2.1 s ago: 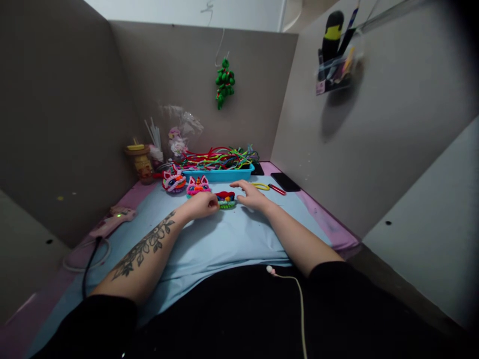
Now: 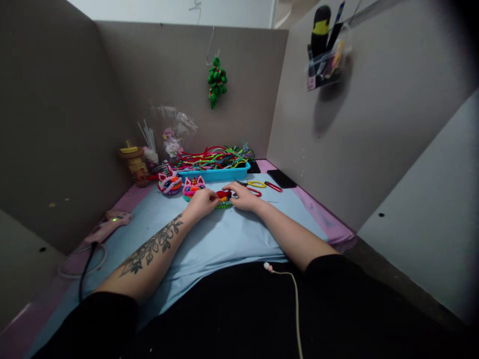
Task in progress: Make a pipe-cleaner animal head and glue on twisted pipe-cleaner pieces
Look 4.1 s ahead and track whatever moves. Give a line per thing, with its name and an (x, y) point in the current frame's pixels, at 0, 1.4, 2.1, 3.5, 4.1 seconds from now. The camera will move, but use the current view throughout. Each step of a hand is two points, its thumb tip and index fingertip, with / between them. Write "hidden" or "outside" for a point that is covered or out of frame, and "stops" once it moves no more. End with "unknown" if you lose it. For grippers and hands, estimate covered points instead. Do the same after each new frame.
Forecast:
left hand: (218, 200)/(217, 201) (218, 198)/(219, 199) (219, 196)/(218, 197) (218, 196)/(218, 189) (219, 198)/(218, 190)
right hand: (233, 199)/(222, 191) (233, 201)/(220, 193) (232, 201)/(220, 193) (224, 200)/(220, 190) (223, 203)/(220, 190)

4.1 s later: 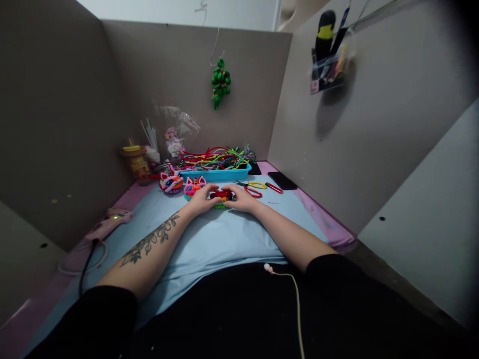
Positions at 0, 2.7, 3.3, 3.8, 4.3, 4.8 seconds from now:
thin gold wire piece with bead: hidden hidden (201, 176) (190, 178) (209, 189) (216, 219)
left hand: (220, 198)/(219, 190) (170, 164)/(168, 162) (203, 171)/(199, 178) (192, 173)/(189, 181) (212, 186)/(210, 191) (216, 214)/(212, 219)
right hand: (224, 204)/(221, 190) (231, 193)/(225, 189) (221, 169)/(219, 174) (222, 165)/(221, 170) (242, 222)/(238, 223) (239, 226)/(239, 226)

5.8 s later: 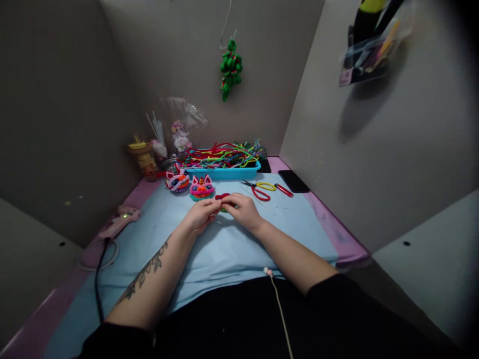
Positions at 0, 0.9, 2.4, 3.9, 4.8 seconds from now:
thin gold wire piece with bead: (221, 203) (214, 202) (205, 195) (217, 200) (219, 200)
left hand: (223, 203)/(220, 208) (214, 201)/(212, 200) (205, 192)/(203, 193) (215, 200)/(213, 197) (217, 202)/(214, 190)
right hand: (223, 205)/(219, 204) (225, 207)/(221, 206) (253, 183)/(252, 183) (227, 207)/(224, 209) (227, 208)/(224, 209)

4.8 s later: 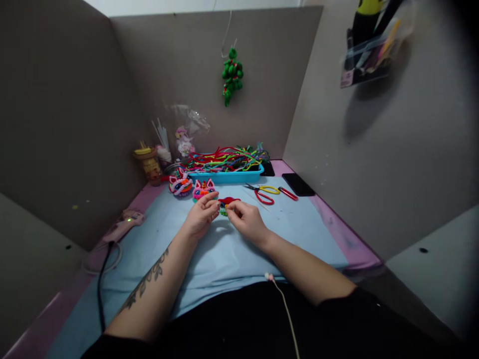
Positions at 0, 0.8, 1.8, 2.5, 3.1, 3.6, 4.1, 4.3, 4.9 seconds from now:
left hand: (220, 206)/(217, 194) (222, 204)/(223, 206) (227, 215)/(229, 210) (228, 211)/(230, 211) (228, 205)/(223, 208) (220, 205)/(221, 205) (225, 207)/(225, 203) stops
right hand: (229, 212)/(226, 213) (226, 211)/(227, 211) (231, 208)/(225, 208) (233, 206)/(229, 209) (229, 208)/(228, 211) (231, 207)/(226, 208) (257, 187)/(253, 191) (258, 188)/(254, 193) (227, 206)/(226, 206)

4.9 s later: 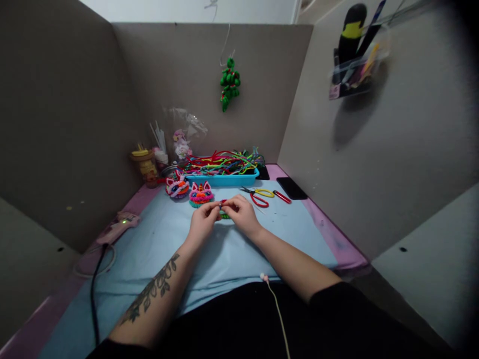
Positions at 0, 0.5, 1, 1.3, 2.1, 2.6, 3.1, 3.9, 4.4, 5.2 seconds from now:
right hand: (224, 208)/(223, 208) (225, 206)/(224, 211) (230, 206)/(229, 212) (226, 206)/(226, 209) (227, 207)/(227, 210) (234, 205)/(227, 203) (230, 212)/(217, 204) (225, 208)/(225, 211) (225, 215)/(225, 218) (231, 206)/(230, 209)

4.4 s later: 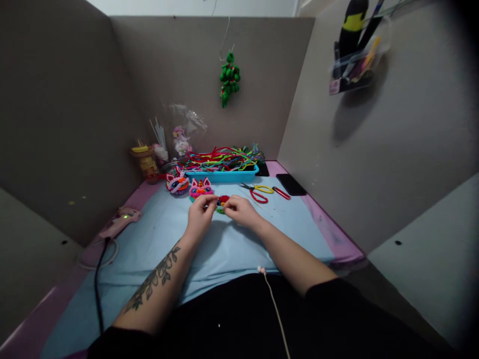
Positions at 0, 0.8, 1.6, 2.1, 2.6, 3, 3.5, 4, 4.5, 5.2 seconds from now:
right hand: (224, 210)/(224, 213) (230, 202)/(229, 204) (229, 198)/(231, 201) (232, 194)/(236, 196) (233, 200)/(235, 196) (237, 198)/(233, 198) (236, 200)/(232, 199) (233, 201)/(231, 201) (233, 201)/(231, 201) (232, 204)/(227, 204)

